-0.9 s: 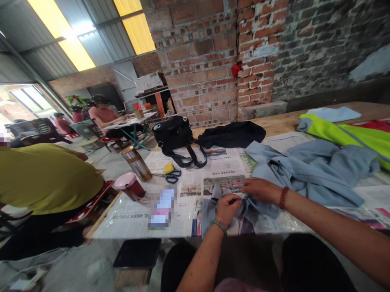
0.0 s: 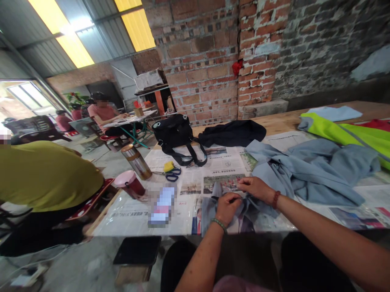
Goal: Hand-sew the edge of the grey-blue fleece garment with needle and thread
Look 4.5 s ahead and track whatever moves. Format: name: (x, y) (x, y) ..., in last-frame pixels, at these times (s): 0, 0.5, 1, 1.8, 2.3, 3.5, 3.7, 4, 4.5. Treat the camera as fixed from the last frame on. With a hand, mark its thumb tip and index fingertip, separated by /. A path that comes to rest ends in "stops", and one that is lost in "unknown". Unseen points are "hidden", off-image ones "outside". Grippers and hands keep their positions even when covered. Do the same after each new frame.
grey-blue fleece garment: (286, 174) (286, 174) (286, 174) (286, 173) (279, 180) (280, 176) (280, 177) (279, 178) (282, 173)
sewing needle with thread: (238, 189) (239, 191) (239, 196) (242, 176) (245, 145) (271, 105) (271, 105) (263, 136) (244, 207)
right hand: (238, 186)/(240, 191) (241, 188)/(237, 189) (243, 200)/(239, 199) (242, 173)/(244, 176) (243, 142)/(245, 144) (273, 104)/(270, 103) (274, 103)/(271, 102) (265, 134)/(264, 133) (246, 210)/(244, 214)

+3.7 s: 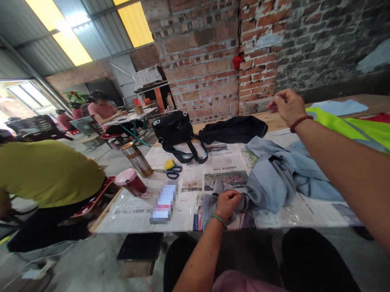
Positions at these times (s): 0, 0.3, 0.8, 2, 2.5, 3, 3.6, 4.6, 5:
sewing needle with thread: (273, 99) (264, 131) (245, 204) (242, 201) (242, 200) (243, 200) (262, 184) (277, 196) (241, 181)
right hand: (276, 97)/(273, 95) (267, 129)/(265, 129) (247, 206)/(245, 210) (244, 203)/(244, 209) (245, 202)/(244, 208) (245, 202)/(244, 206) (264, 190)/(258, 185) (280, 197)/(280, 197) (246, 183)/(239, 177)

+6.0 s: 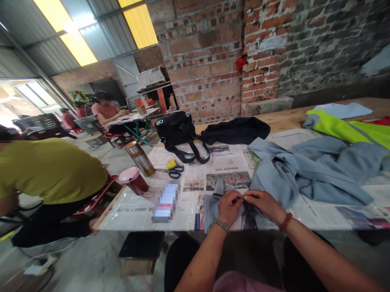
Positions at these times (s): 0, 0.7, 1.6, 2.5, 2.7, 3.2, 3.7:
sewing needle with thread: (243, 197) (247, 191) (244, 168) (259, 127) (262, 124) (263, 121) (240, 186)
right hand: (244, 197)/(241, 198) (248, 188)/(248, 192) (244, 167)/(245, 167) (259, 112)/(258, 113) (268, 105)/(265, 104) (266, 120)/(263, 120) (245, 186)/(239, 187)

